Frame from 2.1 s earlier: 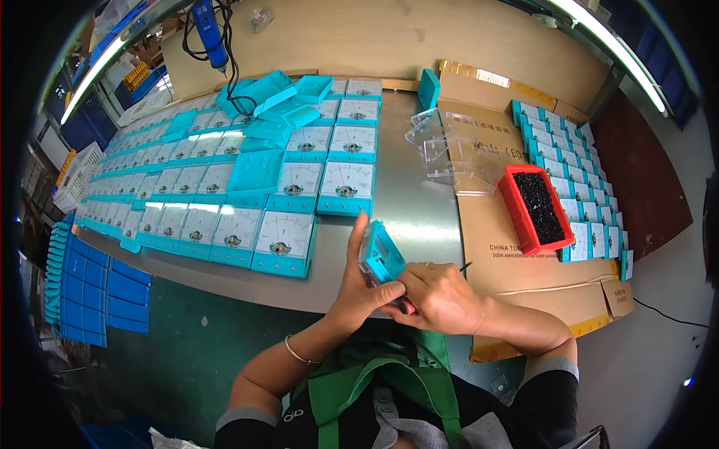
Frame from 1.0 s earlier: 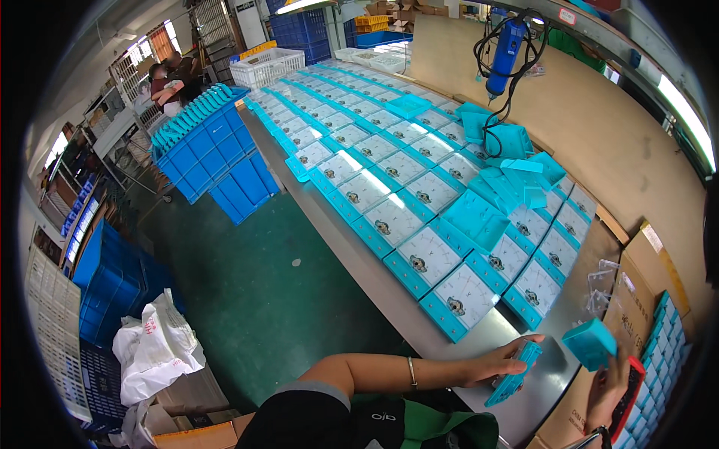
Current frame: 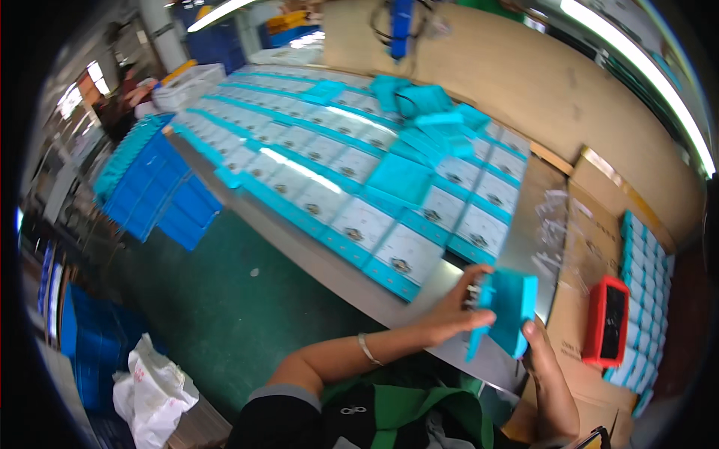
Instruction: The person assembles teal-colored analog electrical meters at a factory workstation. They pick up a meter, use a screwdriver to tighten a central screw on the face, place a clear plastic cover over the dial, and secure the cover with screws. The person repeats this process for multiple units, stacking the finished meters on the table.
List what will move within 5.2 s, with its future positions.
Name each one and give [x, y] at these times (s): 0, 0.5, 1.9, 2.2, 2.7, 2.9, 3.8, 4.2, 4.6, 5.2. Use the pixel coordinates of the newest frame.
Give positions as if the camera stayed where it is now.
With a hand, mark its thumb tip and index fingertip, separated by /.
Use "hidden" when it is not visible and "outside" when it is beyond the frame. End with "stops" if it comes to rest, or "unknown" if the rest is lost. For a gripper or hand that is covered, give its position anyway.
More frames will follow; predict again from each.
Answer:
teal analog voltmeter: [480, 314] [465, 317] [441, 288] [452, 286] stops
teal plastic back case: [512, 310] [534, 309] hidden hidden hidden hidden hidden hidden hidden hidden
red-handled screwdriver: hidden [515, 361] [519, 325] [579, 361] [636, 395] [569, 380] [555, 329] [555, 333] [592, 269] [573, 275]
teal analog voltmeter: [639, 365] [639, 365] [639, 365] [639, 365] [641, 366] [560, 317] [500, 332] [506, 340] [503, 358] [498, 351]
clear plastic dial cover: [555, 245] [555, 245] [555, 245] [555, 245] [555, 245] [555, 245] [555, 245] [555, 245] [555, 245] [544, 258]
left hand: [490, 318]/[488, 269] [479, 317]/[480, 271] [437, 337]/[464, 308] [448, 331]/[478, 297] [472, 361]/[492, 341] [515, 324]/[527, 326] [490, 343]/[491, 333] [494, 352]/[497, 339] [484, 370]/[492, 352] [486, 367]/[494, 353]
right hand: [530, 323]/[508, 301] [516, 337]/[500, 299] [510, 324]/[509, 314] [630, 358]/[638, 355] [634, 381]/[634, 384] [564, 363]/[578, 351] [570, 321]/[565, 314] [569, 316]/[560, 316] [582, 268]/[579, 264] [559, 271]/[564, 258]

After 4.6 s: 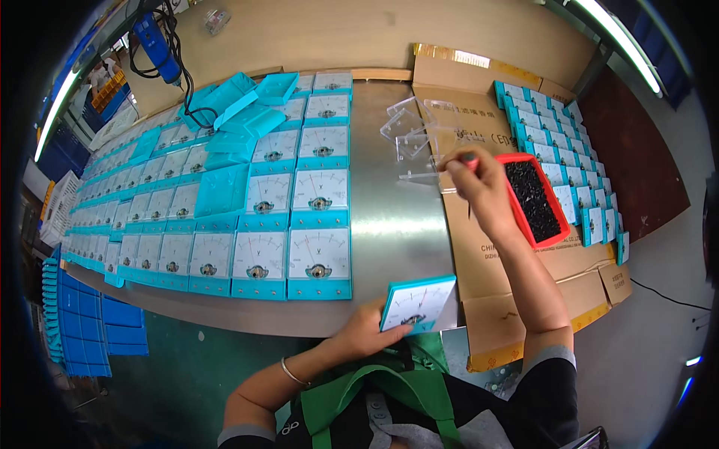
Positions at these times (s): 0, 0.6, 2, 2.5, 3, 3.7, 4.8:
red-handled screwdriver: [470, 166] [449, 183] [473, 290] [474, 286] [472, 292] [481, 305] [444, 220]
teal analog voltmeter: [417, 305] [403, 304] [403, 293] [404, 292] [403, 291] [406, 294] [381, 290]
clear plastic dial cover: [420, 161] [399, 184] [398, 230] stops
left hand: [406, 325]/[406, 301] [400, 325]/[407, 303] [391, 299]/[408, 292] [395, 301]/[409, 292] [389, 300]/[407, 291] [392, 303]/[409, 296] [382, 318]/[391, 298]
right hand: [454, 171]/[450, 168] [429, 188]/[427, 171] [471, 297]/[477, 280] [487, 289]/[488, 272] [472, 300]/[479, 283] [471, 321]/[480, 298] [435, 225]/[427, 205]

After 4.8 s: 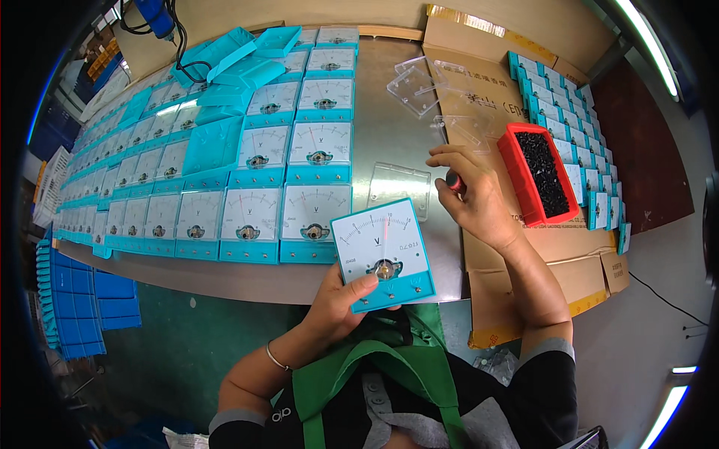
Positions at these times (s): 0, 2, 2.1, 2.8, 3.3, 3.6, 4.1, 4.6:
red-handled screwdriver: [454, 182] [475, 285] [475, 286] [445, 195] [468, 236] [468, 251] [469, 250] [534, 211]
teal analog voltmeter: [383, 255] [402, 259] [402, 259] [391, 273] [397, 258] [409, 261] [411, 261] [398, 278]
clear plastic dial cover: [399, 190] [399, 190] [399, 190] [399, 190] [411, 225] [414, 244] [416, 245] [489, 225]
left hand: [383, 286]/[393, 264] [380, 263]/[405, 265] [380, 263]/[406, 265] [385, 297]/[388, 272] [347, 243]/[394, 247] [357, 246]/[405, 252] [361, 249]/[405, 251] [393, 300]/[396, 275]
right hand: [444, 186]/[437, 164] [462, 307]/[479, 273] [459, 310]/[478, 275] [435, 217]/[426, 179] [448, 267]/[438, 225] [449, 283]/[438, 245] [451, 280]/[444, 238] [522, 212]/[525, 188]

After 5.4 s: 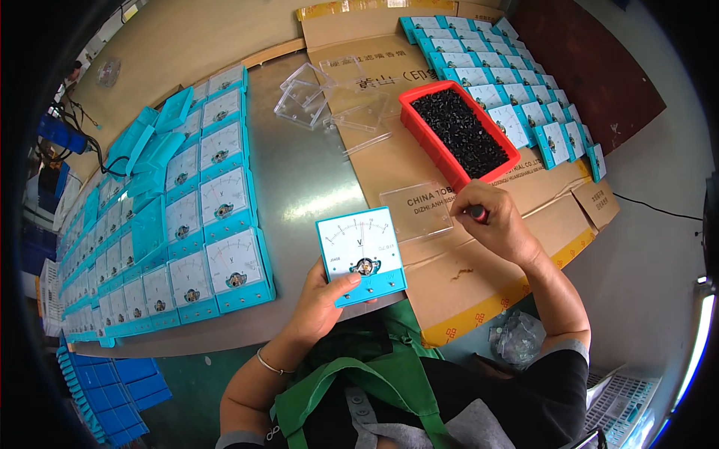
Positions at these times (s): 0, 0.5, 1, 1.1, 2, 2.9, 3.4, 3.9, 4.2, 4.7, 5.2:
red-handled screwdriver: [476, 212] [456, 220] [442, 230] [441, 222] [463, 210] [447, 204] [450, 221] [397, 246] [384, 252] [390, 251] hidden
teal analog voltmeter: [361, 256] [355, 265] [356, 267] [358, 267] [352, 264] [351, 262] [326, 276] [343, 276] [341, 276] [328, 276] [338, 273]
clear plastic dial cover: [417, 211] [417, 211] [417, 211] [417, 211] [417, 211] [417, 211] [420, 214] [345, 251] [341, 259] [330, 260] [340, 254]
left hand: [358, 275]/[360, 252] [348, 286]/[354, 262] [347, 287]/[354, 261] [349, 289]/[358, 263] [340, 288]/[347, 261] [347, 284]/[357, 265] [319, 293]/[332, 273] [295, 273]/[337, 267] [293, 275]/[334, 269] [321, 300]/[335, 270] [320, 303]/[339, 271]
right hand: [461, 217]/[460, 211] [447, 230]/[443, 224] [439, 230]/[435, 228] [438, 230]/[432, 226] [461, 192]/[453, 189] [446, 169]/[439, 180] [442, 239]/[422, 194] [379, 285]/[364, 231] [369, 291]/[355, 240] [365, 272]/[355, 224] [362, 276]/[351, 267]

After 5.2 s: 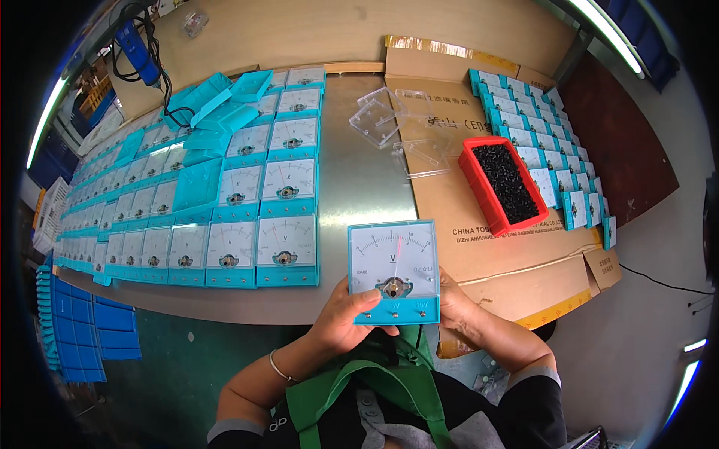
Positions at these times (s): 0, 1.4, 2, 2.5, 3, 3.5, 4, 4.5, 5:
red-handled screwdriver: hidden [430, 279] [436, 289] hidden hidden hidden [460, 271] [477, 236] [452, 240]
teal analog voltmeter: [393, 272] [387, 274] [393, 270] [394, 270] [397, 271] [395, 271] [374, 275] stops
clear plastic dial cover: [392, 258] [387, 259] [391, 256] [390, 256] [394, 258] [392, 257] [374, 262] [450, 205] [427, 225]
left hand: [373, 294]/[391, 271] [359, 285]/[387, 277] [369, 291]/[394, 271] [374, 294]/[393, 272] [381, 296]/[400, 274] [379, 294]/[396, 274] [363, 295]/[370, 271] [372, 307]/[377, 278] [365, 301]/[372, 277]
right hand: [406, 282]/[395, 273] [402, 293]/[396, 290] [401, 298]/[405, 280] [404, 295]/[405, 280] [408, 295]/[409, 282] [408, 296]/[407, 284] [427, 286]/[425, 234] [446, 242]/[462, 201] [427, 257]/[444, 210]

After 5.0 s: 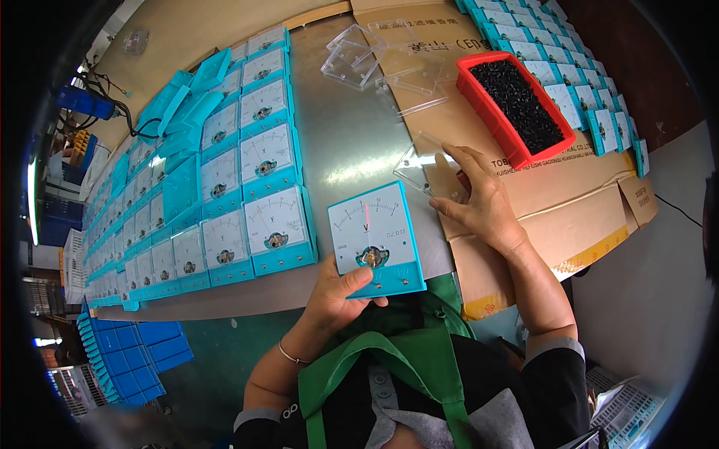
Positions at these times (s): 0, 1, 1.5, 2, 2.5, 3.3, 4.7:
red-handled screwdriver: [465, 182] [465, 185] [463, 184] [464, 184] [519, 193] [490, 220] [477, 226]
teal analog voltmeter: [375, 241] [377, 239] [377, 239] [386, 234] [384, 229] [389, 231] [395, 234]
left hand: [367, 274]/[376, 242] [362, 255]/[376, 245] [360, 253]/[375, 239] [357, 240]/[378, 237] [341, 227]/[382, 222] [344, 228]/[386, 225] [352, 234]/[391, 231]
right hand: [439, 205]/[449, 147] [441, 203]/[450, 149] [440, 206]/[448, 151] [441, 205]/[452, 152] [512, 177]/[497, 155] [500, 226]/[523, 190] [484, 233]/[501, 201]

